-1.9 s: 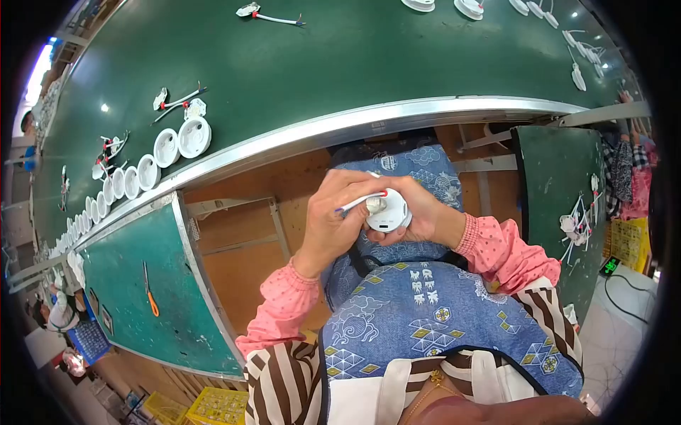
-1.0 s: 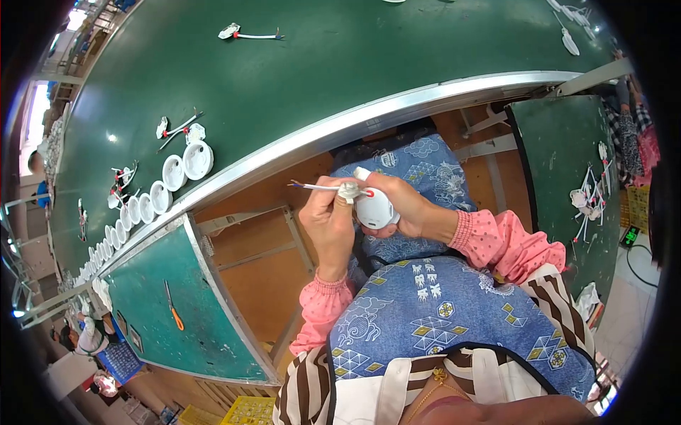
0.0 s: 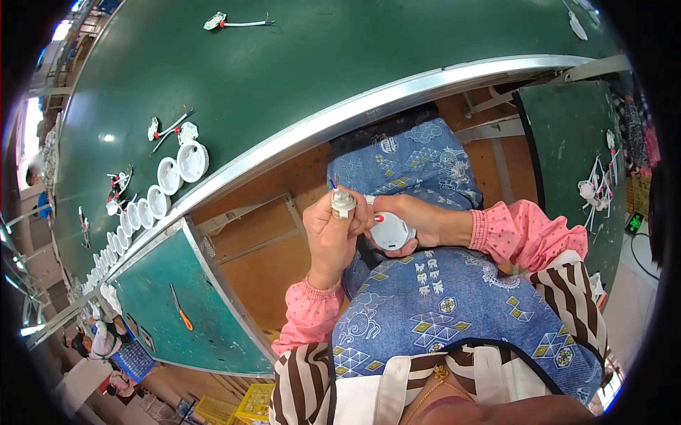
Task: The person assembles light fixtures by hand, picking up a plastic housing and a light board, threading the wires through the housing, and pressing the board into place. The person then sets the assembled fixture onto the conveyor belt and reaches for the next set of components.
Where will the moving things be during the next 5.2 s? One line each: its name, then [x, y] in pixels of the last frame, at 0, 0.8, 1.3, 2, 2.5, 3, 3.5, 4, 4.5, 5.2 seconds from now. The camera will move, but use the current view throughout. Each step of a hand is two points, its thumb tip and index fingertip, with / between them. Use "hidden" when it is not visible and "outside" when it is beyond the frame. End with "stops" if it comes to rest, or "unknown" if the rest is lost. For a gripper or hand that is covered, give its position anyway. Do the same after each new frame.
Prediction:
white round light fixture with wire: [389, 231] [382, 173] [385, 177] [383, 173] [384, 190] [381, 187] [368, 184] [364, 181] [367, 192] [367, 198]
left hand: [343, 195]/[362, 214] [368, 196]/[366, 172] [374, 192]/[380, 188] [376, 197]/[377, 191] [357, 212]/[358, 196] [359, 217]/[337, 173] [370, 205]/[344, 167] [358, 189]/[344, 168] [356, 195]/[348, 173] [357, 200]/[352, 178]
right hand: [367, 202]/[371, 228] [374, 161]/[373, 152] [368, 161]/[369, 165] [380, 189]/[356, 156] [402, 182]/[361, 173] [385, 208]/[357, 163] [395, 189]/[385, 177] [384, 176]/[385, 168] [378, 184]/[368, 173] [371, 187]/[367, 176]

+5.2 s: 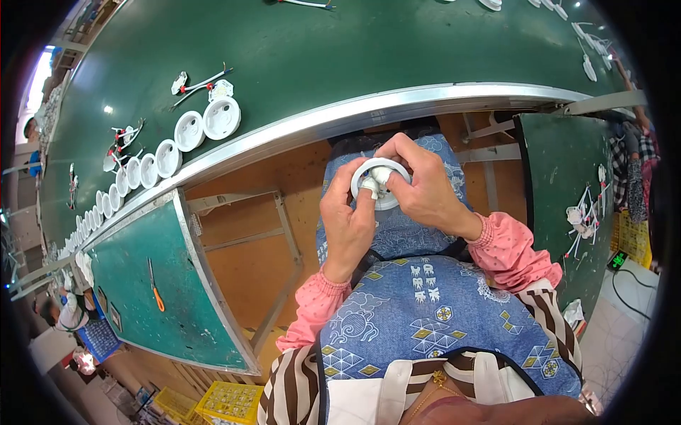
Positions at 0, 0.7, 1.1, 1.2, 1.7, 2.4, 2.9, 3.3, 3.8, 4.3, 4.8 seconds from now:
white round light fixture with wire: [380, 183] [376, 183] [373, 181] [373, 174] [369, 186] [417, 171] outside outside stops
LED light board with wire: [179, 83] [179, 83] [179, 83] [179, 83] [179, 83] [179, 83] [179, 83] [184, 72] outside [464, 138] [445, 177]
left hand: [370, 183]/[368, 162] [363, 185]/[364, 160] [358, 181]/[358, 157] [362, 181]/[360, 155] [356, 187]/[359, 163] [380, 155]/[390, 137] outside [189, 74]/[170, 80] outside [425, 159]/[429, 146] [404, 183]/[418, 170]
right hand: [387, 171]/[385, 160] [380, 171]/[382, 164] [376, 171]/[378, 162] [377, 165]/[379, 158] [374, 175]/[369, 165] [422, 166]/[403, 143] [445, 153]/[435, 143] [423, 161]/[415, 154] [446, 140]/[436, 130] [461, 132]/[453, 129] [445, 169]/[434, 170]

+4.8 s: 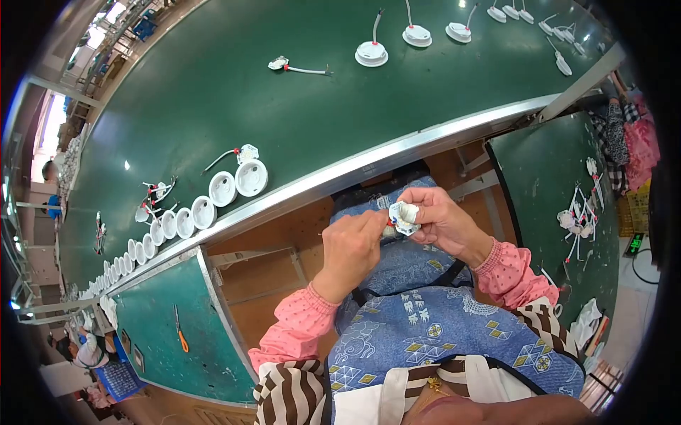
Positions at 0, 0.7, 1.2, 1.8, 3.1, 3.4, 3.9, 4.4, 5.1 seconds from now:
LED light board with wire: [403, 218] [410, 202] [428, 167] [446, 148] [384, 178] [373, 183] [366, 198] [368, 207] [380, 218]
white round plastic housing: [251, 177] [251, 177] [261, 172] [332, 142] [338, 159] [358, 179] [364, 193] [368, 194] [377, 202]
left hand: [377, 228]/[386, 215] [336, 242]/[339, 220] [239, 202]/[244, 160] [324, 179]/[299, 140] [344, 185]/[321, 136] [363, 205]/[345, 150] [369, 214]/[357, 163] [373, 216]/[355, 167] [363, 223]/[367, 215]
right hand: [405, 211]/[399, 213] [411, 192]/[402, 194] [434, 159]/[421, 157] [456, 145]/[439, 137] [392, 175]/[386, 167] [388, 184]/[379, 172] [379, 202]/[374, 190] [380, 213]/[375, 202] [392, 221]/[390, 211]

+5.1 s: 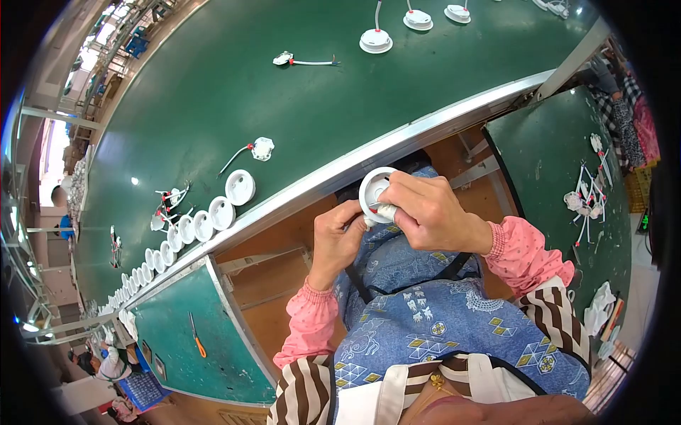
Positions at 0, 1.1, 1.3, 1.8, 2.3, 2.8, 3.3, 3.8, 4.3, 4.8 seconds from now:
LED light board with wire: [383, 209] [399, 221] [404, 226] [398, 233] [387, 228] [376, 224] [367, 220] [344, 234] [340, 233] [342, 238]
white round plastic housing: [380, 194] [388, 218] [391, 229] [388, 239] [378, 219] [372, 221] [358, 223] [338, 230] [338, 234] [339, 239]
left hand: [369, 216]/[373, 208] [373, 238]/[378, 233] [374, 243]/[383, 241] [365, 254]/[376, 247] [363, 239]/[374, 230] [360, 240]/[367, 232] [351, 247]/[356, 237] [344, 250]/[332, 221] [339, 238]/[335, 221] [341, 241]/[338, 227]
right hand: [395, 211]/[392, 201] [393, 243]/[368, 214] [396, 248]/[371, 222] [391, 263]/[367, 234] [365, 224]/[358, 208] [357, 219]/[354, 209] [353, 244]/[341, 210] [367, 245]/[333, 217] [360, 223]/[351, 220] [351, 230]/[335, 217]

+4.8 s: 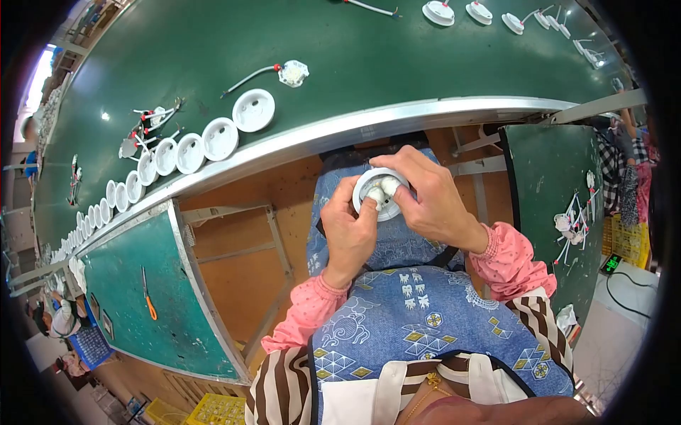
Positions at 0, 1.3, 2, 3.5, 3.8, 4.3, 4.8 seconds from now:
LED light board with wire: [381, 193] [371, 193] [364, 204] [353, 170] [359, 179] hidden hidden
white round plastic housing: [380, 193] [373, 195] [366, 206] [356, 171] [361, 182] [385, 167] [307, 0]
left hand: [373, 197]/[373, 180] [363, 198]/[362, 172] [350, 199]/[358, 179] [346, 186]/[335, 154] [352, 185]/[347, 159] [379, 183]/[371, 142] [314, 16]/outside
right hand: [398, 186]/[384, 167] [382, 190]/[381, 180] [375, 199]/[372, 187] [371, 185]/[359, 150] [371, 176]/[357, 157] [399, 164]/[388, 133] [449, 148]/[439, 137]

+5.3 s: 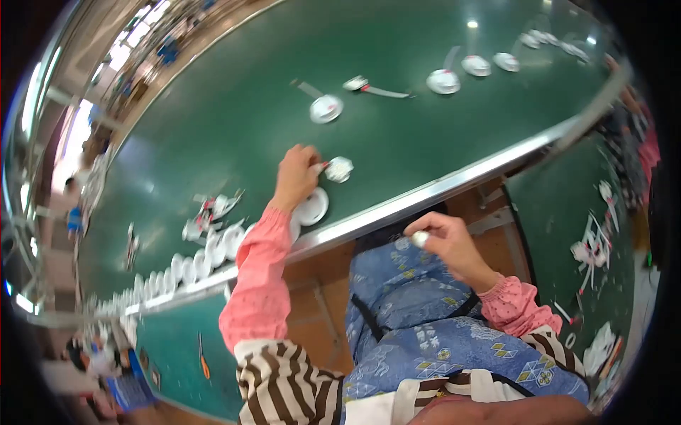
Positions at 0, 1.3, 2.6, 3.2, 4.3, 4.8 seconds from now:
LED light board with wire: [338, 169] [421, 245] [445, 238] [395, 254] [406, 212] [484, 162]
white round plastic housing: [312, 206] [312, 206] [312, 206] [312, 206] [393, 147] [457, 109]
white round plastic housing: [280, 231] [280, 231] [280, 231] [280, 231] [421, 168] [486, 126]
white round plastic housing: [255, 243] [255, 243] [255, 243] [255, 243] [380, 174] [468, 134]
white round plastic housing: [232, 242] [232, 242] [232, 242] [232, 242] [353, 185] [447, 138]
white round plastic housing: [215, 250] [215, 250] [215, 250] [215, 250] [321, 200] [410, 137]
left hand: [316, 167]/[313, 163] [404, 258]/[413, 255] [389, 290]/[403, 278] [255, 262]/[226, 228] [366, 206]/[360, 152] [454, 157]/[457, 110]
right hand: [417, 239]/[408, 233] [429, 239]/[422, 237] [455, 242]/[444, 235] [392, 255]/[376, 252] [409, 200]/[392, 193] [494, 152]/[481, 142]

